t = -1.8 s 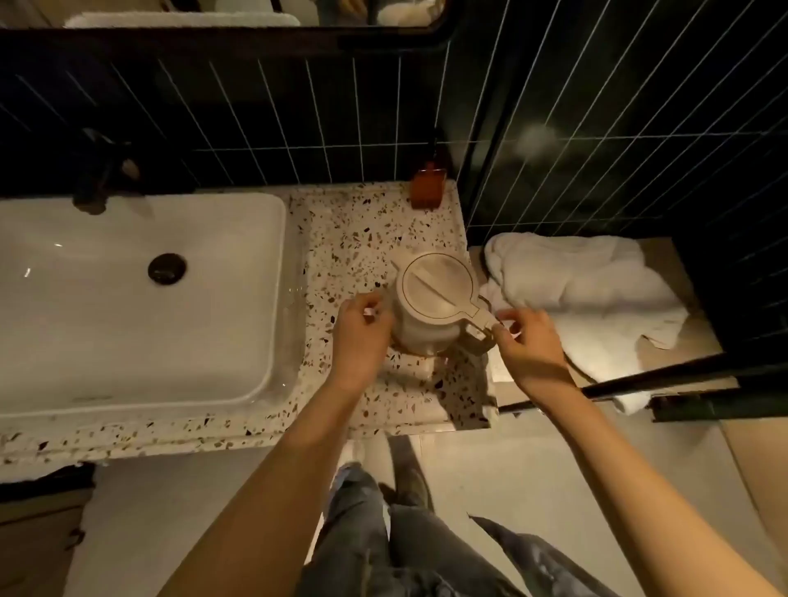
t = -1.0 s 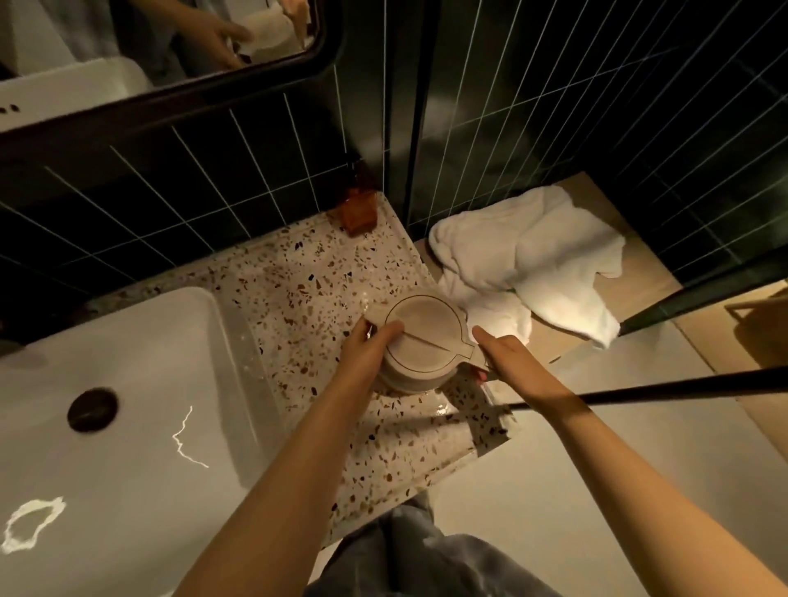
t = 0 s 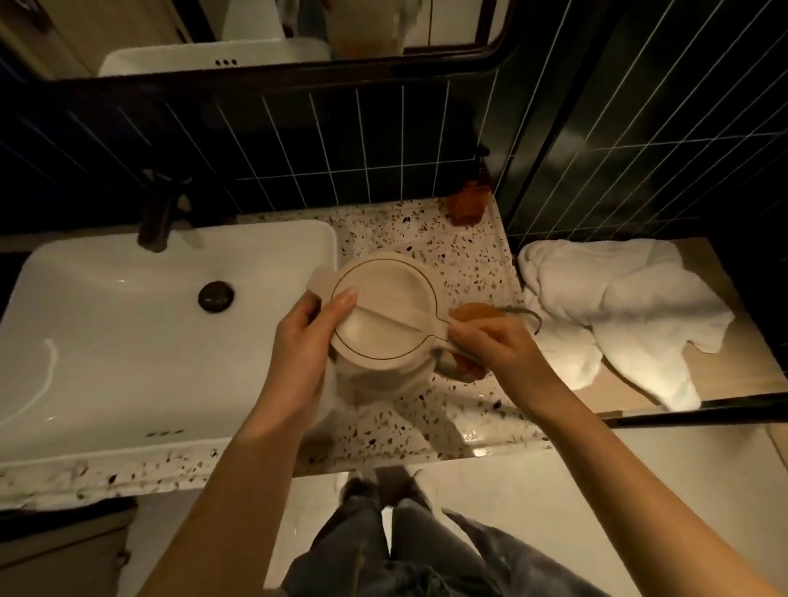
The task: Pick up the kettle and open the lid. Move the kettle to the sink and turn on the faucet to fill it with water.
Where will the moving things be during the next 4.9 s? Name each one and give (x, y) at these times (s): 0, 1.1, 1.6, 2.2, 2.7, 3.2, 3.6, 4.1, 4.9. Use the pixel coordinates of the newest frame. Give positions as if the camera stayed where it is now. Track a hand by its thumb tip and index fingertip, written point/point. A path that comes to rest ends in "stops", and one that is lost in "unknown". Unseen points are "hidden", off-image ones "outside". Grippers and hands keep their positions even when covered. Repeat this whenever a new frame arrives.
beige electric kettle with hinged lid: (387, 325) (275, 376) (266, 372) (251, 369) (234, 369) (278, 366) (284, 359) (153, 323) (157, 279)
left hand: (349, 293)/(351, 276) (251, 338)/(256, 325) (247, 329)/(248, 314) (240, 322)/(243, 291) (289, 357)/(289, 303) (238, 324)/(227, 285) (248, 330)/(271, 325) (128, 295)/(150, 286) (135, 242)/(155, 245)
right hand: (449, 324)/(460, 368) (352, 390)/(339, 422) (328, 404)/(328, 435) (335, 395)/(343, 432) (327, 395)/(331, 430) (348, 400)/(344, 435) (353, 380)/(360, 414) (214, 317)/(233, 362) (218, 242)/(203, 272)

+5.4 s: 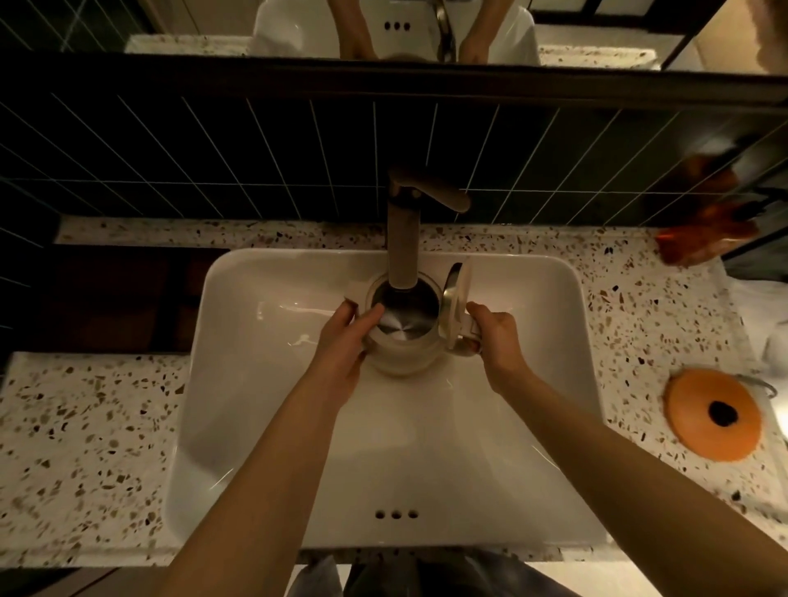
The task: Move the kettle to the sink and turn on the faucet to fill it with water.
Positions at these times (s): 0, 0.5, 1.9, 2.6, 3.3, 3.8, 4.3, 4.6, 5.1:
left hand: (382, 309)/(382, 315) (424, 232)/(420, 196) (428, 196)/(407, 153) (363, 278)/(378, 284) stops
right hand: (470, 306)/(458, 332) (479, 309)/(477, 327) (481, 298)/(478, 312) (480, 301)/(478, 319) (469, 294)/(457, 323) (471, 300)/(462, 324) (474, 304)/(470, 331) stops

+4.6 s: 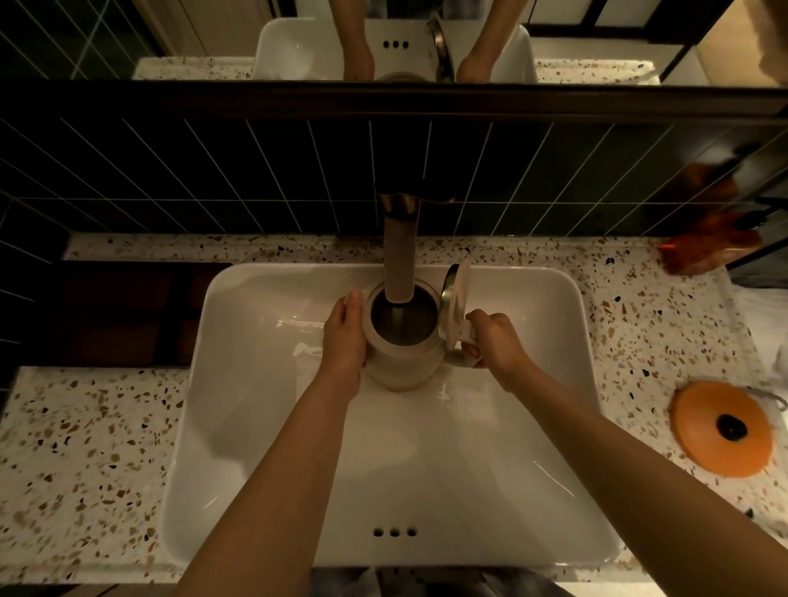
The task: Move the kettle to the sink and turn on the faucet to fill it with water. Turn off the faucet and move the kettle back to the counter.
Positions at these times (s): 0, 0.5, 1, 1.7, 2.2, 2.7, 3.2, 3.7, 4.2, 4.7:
dark metal faucet lever: (421, 196) (421, 196) (421, 196) (421, 196) (421, 196) (421, 196) (425, 196) (424, 199) (428, 212) (428, 212)
left hand: (357, 289)/(372, 294) (355, 290)/(372, 295) (356, 289)/(374, 298) (359, 290)/(369, 296) (361, 289)/(365, 296) (384, 243)/(376, 195) (397, 242)/(429, 188) (411, 246)/(427, 189) (375, 244)/(361, 203) (357, 310)/(367, 306)

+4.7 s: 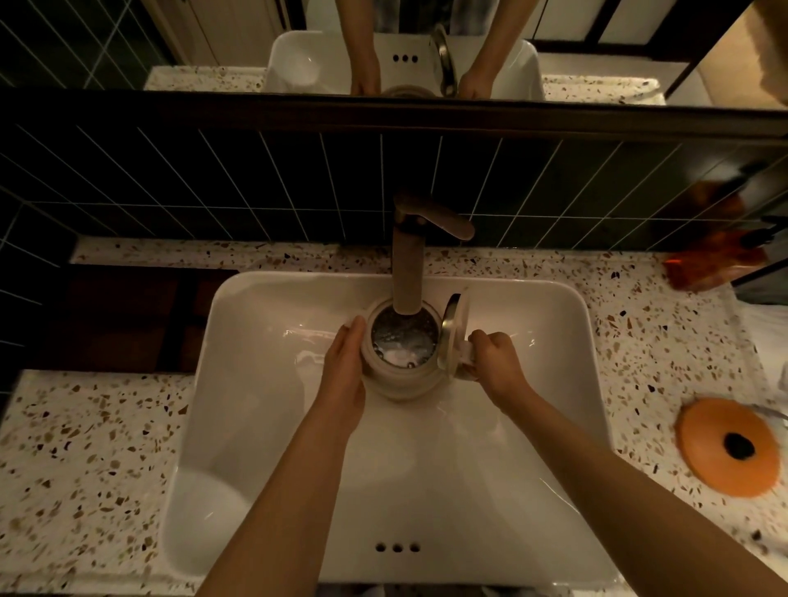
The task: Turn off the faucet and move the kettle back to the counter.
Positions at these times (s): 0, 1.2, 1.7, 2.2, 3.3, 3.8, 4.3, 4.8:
beige electric kettle with hinged lid: (404, 348) (527, 441) (727, 526) outside (720, 571) outside (751, 589) (737, 586)
left hand: (364, 320)/(373, 316) (477, 406)/(489, 383) (665, 473)/(658, 438) (749, 552)/(763, 572) outside outside outside outside/(737, 534)
right hand: (473, 336)/(472, 355) (630, 428)/(623, 481) outside outside outside/(769, 594) outside outside outside/(775, 589)

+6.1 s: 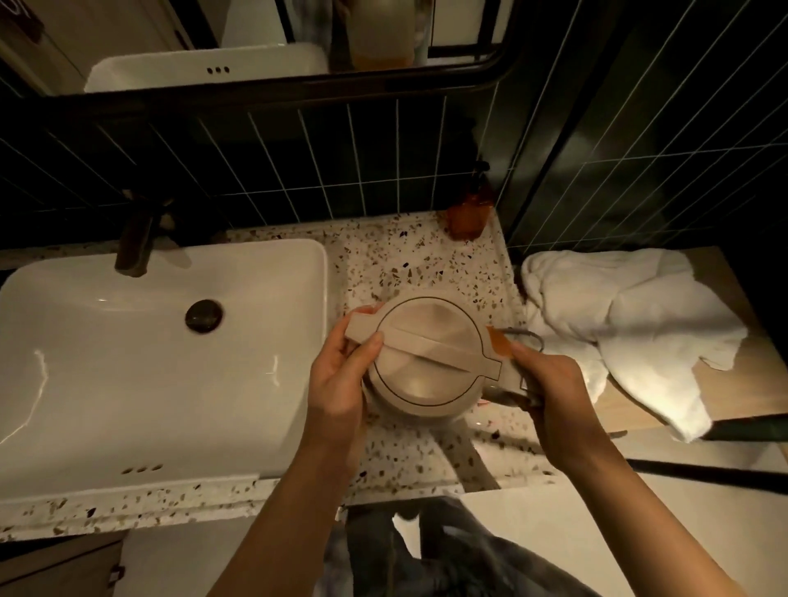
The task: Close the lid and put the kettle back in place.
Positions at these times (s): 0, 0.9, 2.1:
beige electric kettle with hinged lid: (426, 357) (495, 345) (498, 349)
left hand: (383, 339)/(379, 308) (473, 341)/(456, 312) (452, 340)/(441, 313)
right hand: (519, 335)/(493, 372) (554, 337)/(573, 366) (585, 340)/(569, 323)

